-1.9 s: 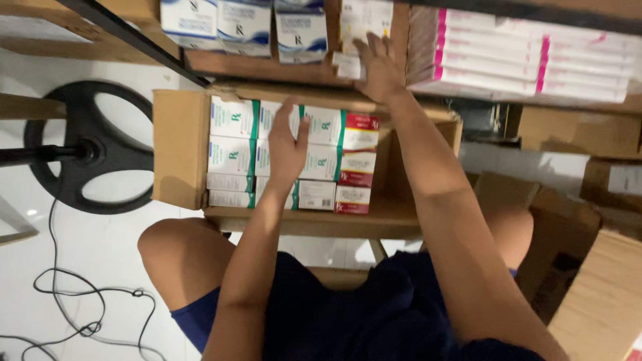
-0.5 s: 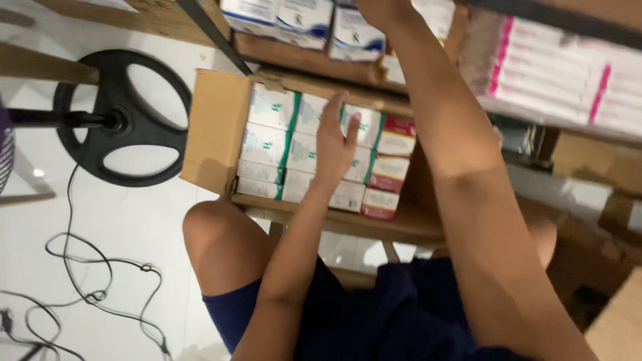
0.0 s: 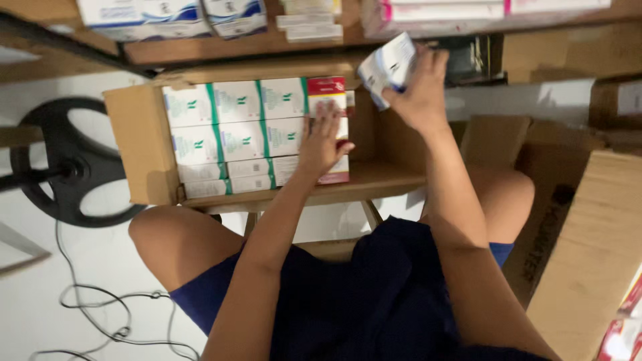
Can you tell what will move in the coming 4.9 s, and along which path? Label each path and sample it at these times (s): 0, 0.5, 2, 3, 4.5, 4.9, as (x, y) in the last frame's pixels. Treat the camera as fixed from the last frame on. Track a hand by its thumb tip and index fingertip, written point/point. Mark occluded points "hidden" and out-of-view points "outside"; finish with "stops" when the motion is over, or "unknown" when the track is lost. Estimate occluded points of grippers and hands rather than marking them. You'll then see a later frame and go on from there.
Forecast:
blue and white medicine box: (387, 68) (368, 99) (364, 101) (369, 103) (367, 97) (367, 97)
left hand: (351, 145)/(336, 109) (342, 138)/(326, 103) (336, 143)/(323, 110) (339, 150)/(323, 115) stops
right hand: (385, 92)/(417, 46) (357, 120)/(382, 99) (354, 123)/(370, 110) (350, 115)/(370, 107) (359, 117)/(363, 116) (364, 97)/(380, 86)

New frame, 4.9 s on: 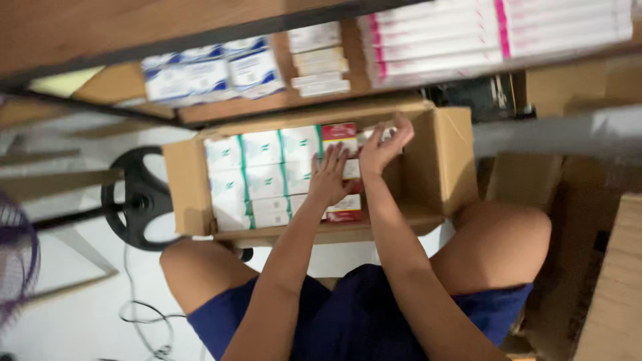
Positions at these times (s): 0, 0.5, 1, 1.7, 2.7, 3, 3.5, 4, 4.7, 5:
blue and white medicine box: (255, 72) (255, 72) (254, 88) (202, 152) (259, 146) (270, 146) (274, 143) (297, 151) (382, 147) (381, 151)
blue and white medicine box: (246, 46) (246, 46) (246, 46) (260, 35) (411, 146) (397, 142) (397, 128) stops
left hand: (355, 179)/(342, 148) (266, 165)/(252, 147) (265, 171)/(238, 143) (217, 155)/(194, 142) (264, 149)/(234, 133) (275, 151)/(250, 133) (279, 148)/(253, 132) (297, 154)/(277, 136) (306, 172)/(290, 144) (298, 163)/(285, 142)
right hand: (377, 129)/(392, 119) (279, 103)/(269, 69) (277, 107)/(264, 67) (276, 66)/(274, 23) (417, 141)/(422, 144) (407, 135)/(400, 140) (406, 134)/(402, 135) (367, 129)/(370, 115) (394, 143)/(395, 142) (392, 145)/(389, 145)

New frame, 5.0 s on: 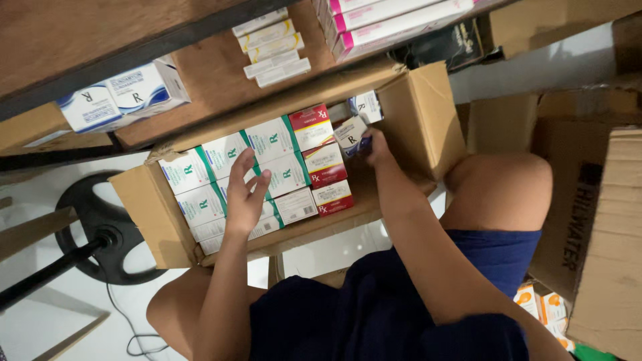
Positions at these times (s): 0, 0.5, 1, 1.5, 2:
blue and white medicine box: (352, 137) (352, 135) (351, 137) (337, 130) (334, 119)
right hand: (363, 128)/(359, 128) (365, 127)/(357, 127) (359, 126)/(365, 135) (341, 125)/(337, 127) (333, 115)/(337, 119)

